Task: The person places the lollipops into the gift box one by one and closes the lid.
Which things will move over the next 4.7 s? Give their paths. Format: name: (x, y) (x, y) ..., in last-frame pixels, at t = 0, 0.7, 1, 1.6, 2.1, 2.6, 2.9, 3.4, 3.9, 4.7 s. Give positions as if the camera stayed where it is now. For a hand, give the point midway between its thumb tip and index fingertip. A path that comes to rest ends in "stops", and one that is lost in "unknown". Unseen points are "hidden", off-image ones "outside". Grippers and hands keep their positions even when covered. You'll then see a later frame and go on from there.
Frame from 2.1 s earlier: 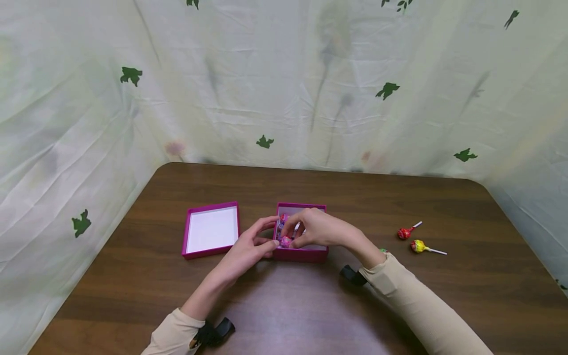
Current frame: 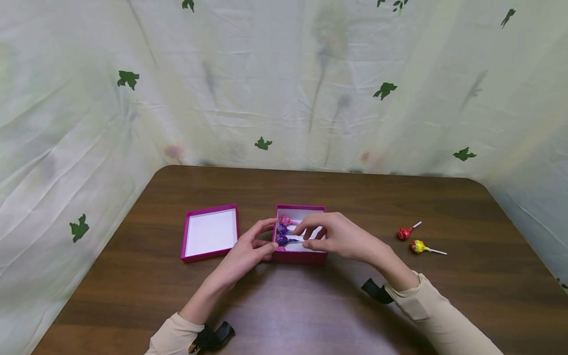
red lollipop: (406, 233) (406, 233) (406, 233) (406, 233) (405, 233) (405, 231) (404, 229) (400, 226) (387, 226) (359, 226)
right hand: (291, 241) (341, 243) (361, 241) (385, 233) (393, 232) (394, 233) (393, 231) (387, 228) (376, 230) (348, 230)

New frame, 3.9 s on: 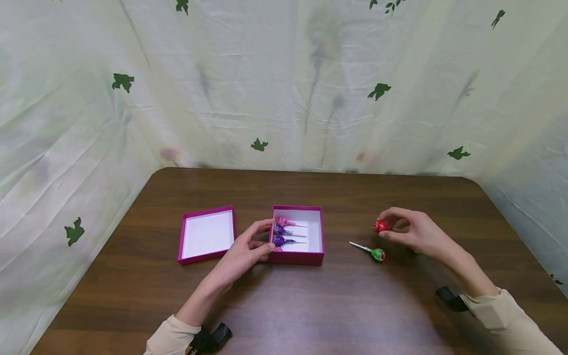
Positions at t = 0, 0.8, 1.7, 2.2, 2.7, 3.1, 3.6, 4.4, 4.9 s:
red lollipop: (382, 226) (354, 225) (315, 227) (299, 223) (293, 222) (291, 225) stops
right hand: (371, 229) (343, 230) (304, 229) (289, 226) (284, 224) (283, 228) (282, 227) (284, 225) (285, 222)

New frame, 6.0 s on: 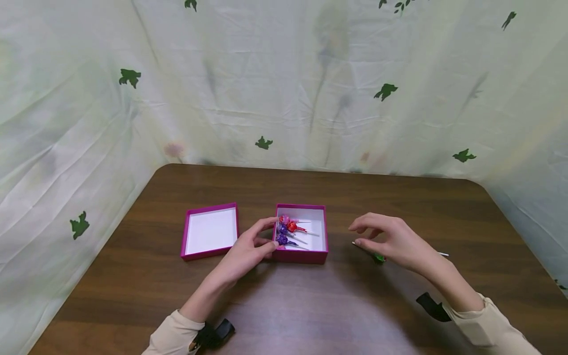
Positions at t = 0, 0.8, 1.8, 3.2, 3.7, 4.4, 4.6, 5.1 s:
green lollipop: (379, 257) (379, 254) (376, 261) (355, 236) (344, 227) (321, 216) (313, 217) (301, 231)
right hand: (345, 238) (368, 256) (368, 264) (345, 239) (335, 230) (312, 218) (303, 218) (291, 233)

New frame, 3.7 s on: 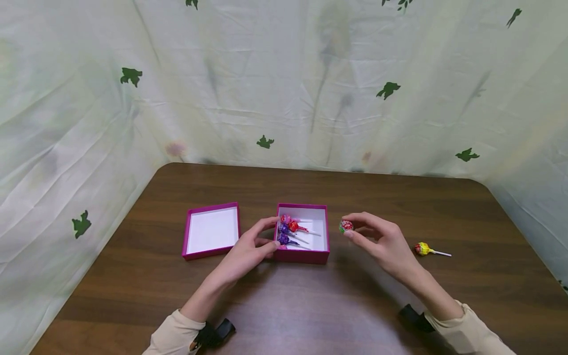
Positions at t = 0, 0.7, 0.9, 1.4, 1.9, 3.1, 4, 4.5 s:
green lollipop: (346, 227) (323, 215) (314, 216) (302, 230) (299, 235) stops
right hand: (337, 230) (313, 218) (304, 218) (293, 232) (289, 238) (288, 234) (311, 242) (355, 246)

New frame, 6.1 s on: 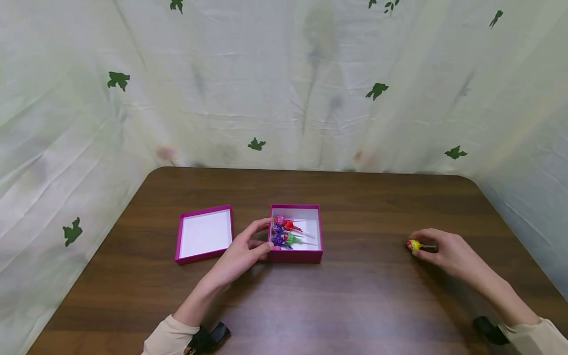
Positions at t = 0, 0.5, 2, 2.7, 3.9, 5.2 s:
yellow lollipop: (414, 246) (397, 245) (323, 225) (298, 235) (291, 246) (292, 249)
right hand: (401, 246) (385, 246) (312, 229) (289, 239) (283, 247) (282, 244)

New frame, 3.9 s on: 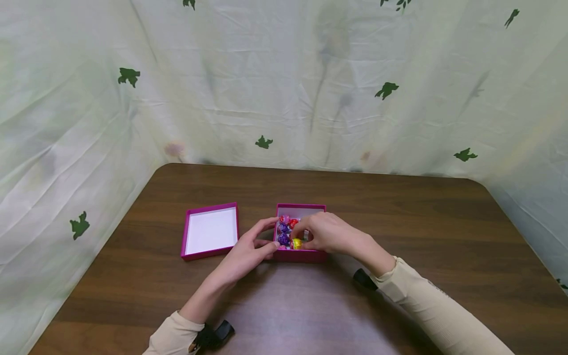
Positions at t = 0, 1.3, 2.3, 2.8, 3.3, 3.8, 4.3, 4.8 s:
magenta gift box lid: (210, 231) (210, 231) (210, 231) (211, 231) (209, 232) (200, 238) (198, 227) (224, 218)
left hand: (272, 231) (271, 229) (178, 215) (177, 228) (177, 233) (169, 234) (162, 222) (185, 214)
right hand: (289, 244) (289, 241) (226, 229) (229, 231) (223, 237) (215, 245) (220, 240) (252, 226)

